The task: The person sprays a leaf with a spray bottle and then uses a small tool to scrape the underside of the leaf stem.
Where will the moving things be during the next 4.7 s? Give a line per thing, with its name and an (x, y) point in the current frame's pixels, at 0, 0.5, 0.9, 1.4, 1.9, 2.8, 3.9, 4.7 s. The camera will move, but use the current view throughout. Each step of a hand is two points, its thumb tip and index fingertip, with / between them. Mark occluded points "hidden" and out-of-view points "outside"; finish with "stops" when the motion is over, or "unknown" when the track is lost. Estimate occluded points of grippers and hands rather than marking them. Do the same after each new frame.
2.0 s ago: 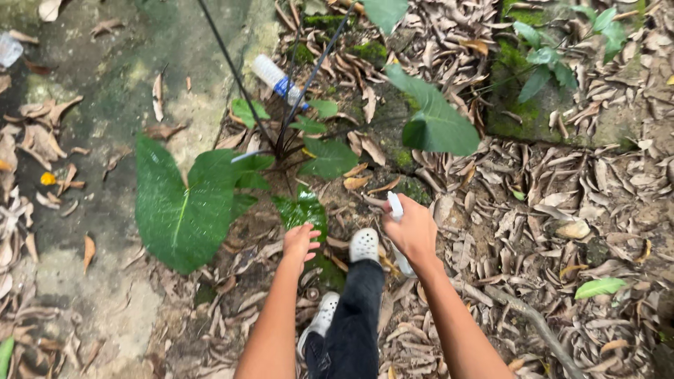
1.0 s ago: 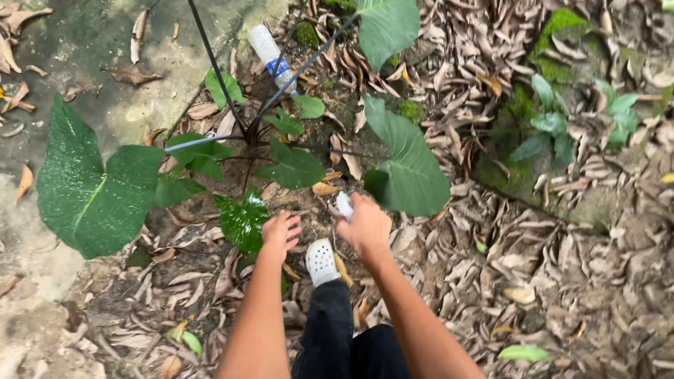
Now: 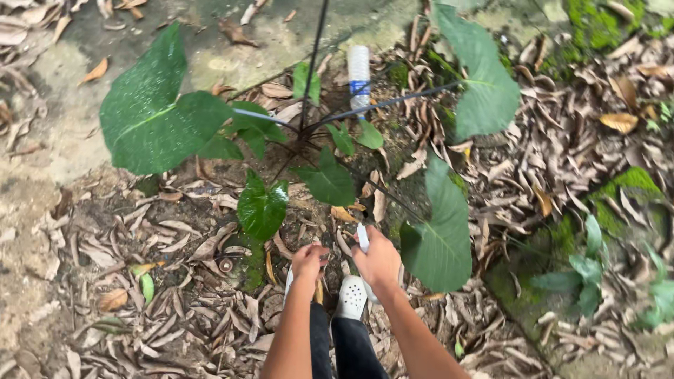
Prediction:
clear spray bottle with white nozzle: (365, 258) (350, 244) (343, 225) (333, 214) (329, 210) (332, 214) (352, 228) (359, 234)
left hand: (319, 246)/(321, 244) (323, 230)/(321, 228) (314, 207)/(305, 187) (308, 190)/(302, 172) (309, 190)/(304, 172) (304, 183)/(298, 167) (319, 193)/(307, 178) (330, 196)/(320, 187)
right hand: (357, 248)/(361, 239) (341, 231)/(336, 227) (331, 211)/(330, 206) (317, 189)/(320, 189) (317, 187)/(321, 186) (319, 191)/(322, 188) (342, 206)/(344, 205) (347, 211)/(350, 207)

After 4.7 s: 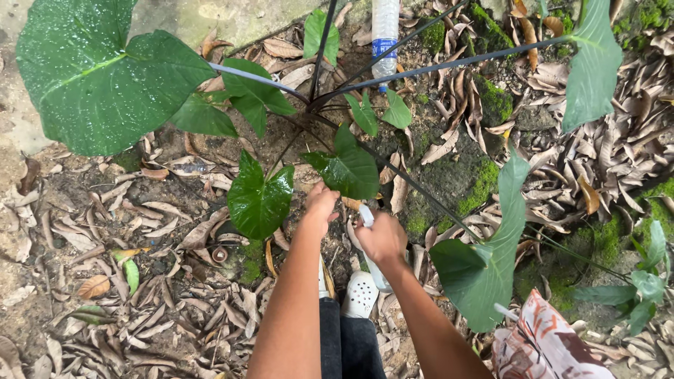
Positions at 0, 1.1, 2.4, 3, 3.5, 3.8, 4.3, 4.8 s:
clear spray bottle with white nozzle: (373, 253) (371, 254) (344, 254) (350, 230) (366, 228) (371, 235) (362, 239) (352, 231)
small dark green taro leaf: (349, 169) (349, 169) (349, 169) (349, 169) (327, 146) (328, 126) (333, 109) (324, 118)
left hand: (337, 195)/(325, 181) (331, 208)/(317, 192) (311, 193)/(296, 178) (308, 188)/(311, 167) (314, 170)/(311, 148) (312, 139)/(305, 127) (320, 122)/(306, 106) (313, 117)/(287, 87)
right hand: (360, 223)/(362, 215) (361, 232)/(361, 215) (337, 228)/(338, 222) (339, 213)/(339, 204) (349, 209)/(348, 200) (348, 215)/(349, 206) (340, 214)/(335, 208) (333, 208)/(331, 204)

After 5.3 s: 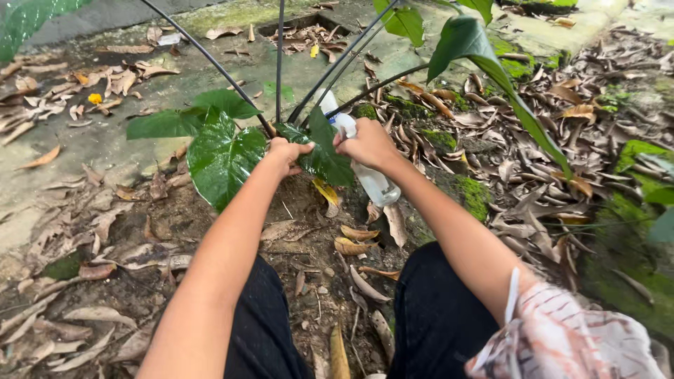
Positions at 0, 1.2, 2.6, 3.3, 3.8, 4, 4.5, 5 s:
clear spray bottle with white nozzle: (369, 173) (393, 173) (414, 157) (421, 163) (424, 178) (421, 179) (416, 181) (416, 188)
small dark green taro leaf: (320, 153) (324, 159) (334, 161) (335, 165) (335, 158) (335, 153) (335, 149) (335, 146)
left hand: (314, 147)/(295, 146) (313, 153)/(292, 143) (321, 154)/(302, 147) (322, 162)/(301, 156) (323, 153)/(317, 150) (322, 149)/(315, 147) (323, 146)/(312, 147) (322, 143)/(312, 143)
right hand: (340, 149)/(338, 145) (366, 153)/(363, 152) (383, 139)/(375, 137) (387, 145)/(384, 145) (392, 162)/(388, 158) (391, 163)/(387, 161) (395, 170)/(391, 168) (395, 180)/(387, 176)

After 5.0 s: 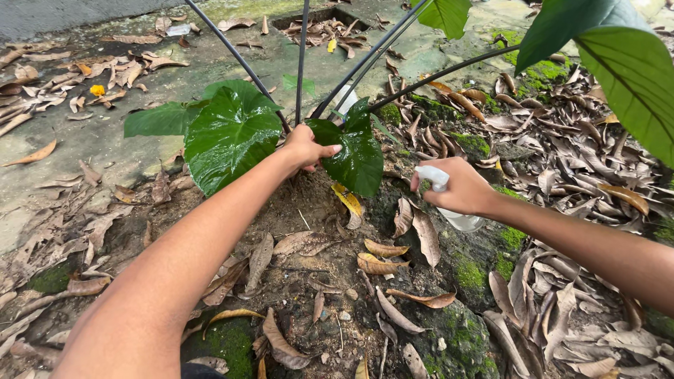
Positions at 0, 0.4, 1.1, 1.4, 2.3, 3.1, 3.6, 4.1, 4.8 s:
clear spray bottle with white nozzle: (453, 206) (454, 205) (452, 207) (453, 206) (444, 185) (434, 183) (431, 192) (430, 189) (378, 248)
left hand: (340, 150)/(328, 149) (341, 149)/(329, 148) (341, 148)/(328, 149) (340, 148)/(326, 150) (339, 153)/(324, 157) (339, 157)/(327, 159) (339, 149)/(319, 156) (340, 147)/(317, 155) (328, 220)/(316, 221)
right hand: (427, 197)/(417, 191) (428, 201)/(423, 195) (423, 206)/(419, 200) (428, 202)/(425, 197) (431, 182)/(435, 177) (430, 185)/(424, 178) (424, 194)/(421, 190) (420, 193)/(414, 186) (341, 223)/(356, 223)

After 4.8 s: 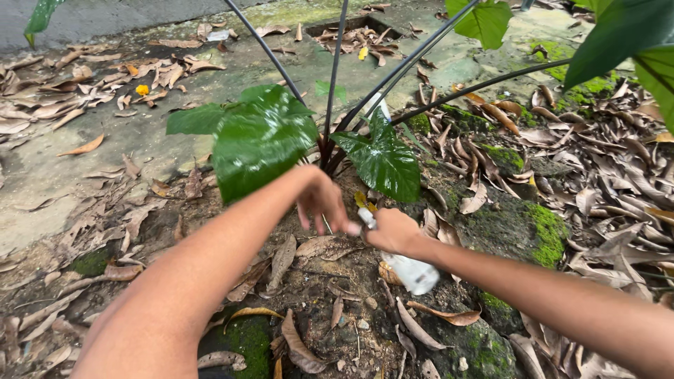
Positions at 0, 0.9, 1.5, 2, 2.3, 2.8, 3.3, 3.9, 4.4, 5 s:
clear spray bottle with white nozzle: (403, 261) (383, 237) (396, 232) (395, 236) (393, 236) (395, 233) (398, 235) (395, 237) (400, 236) (401, 232)
glossy heart-shaped taro leaf: (262, 140) (262, 140) (262, 140) (265, 152) (266, 149) (252, 138) (259, 134) (257, 131) (258, 126) (262, 128)
left hand: (355, 230)/(341, 229) (312, 304)/(313, 284) (308, 253)/(304, 233) (319, 184)/(296, 182) (314, 164)/(303, 168) (307, 142)/(304, 147) (309, 153)/(286, 142) (307, 143)/(277, 131) (304, 140)/(284, 135) (308, 143)/(284, 124)
right hand: (366, 234)/(382, 234) (360, 212)/(362, 210) (375, 205)/(380, 212) (369, 200)/(370, 202) (369, 204)/(373, 211) (377, 207)/(368, 199) (368, 204)/(370, 200) (367, 204)/(364, 182) (370, 203)/(375, 203) (378, 208)/(377, 214)

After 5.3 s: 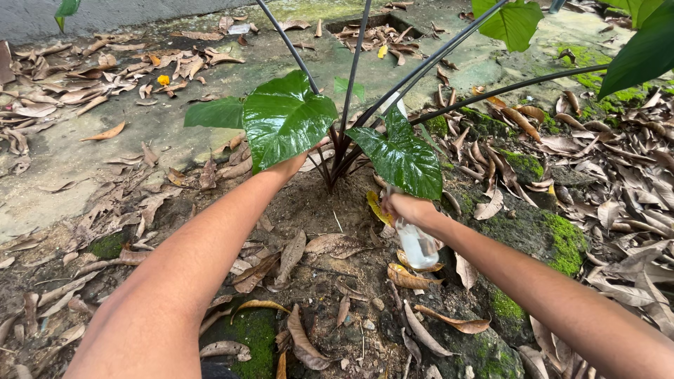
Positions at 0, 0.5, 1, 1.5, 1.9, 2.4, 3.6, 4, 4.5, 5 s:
left hand: (331, 137)/(310, 106) (328, 139)/(309, 109) (319, 131)/(317, 123) (326, 132)/(319, 109) (314, 147)/(307, 134) (312, 145)/(306, 132) (321, 131)/(319, 118) (321, 139)/(317, 135) (320, 139)/(312, 119) (316, 136)/(311, 121)

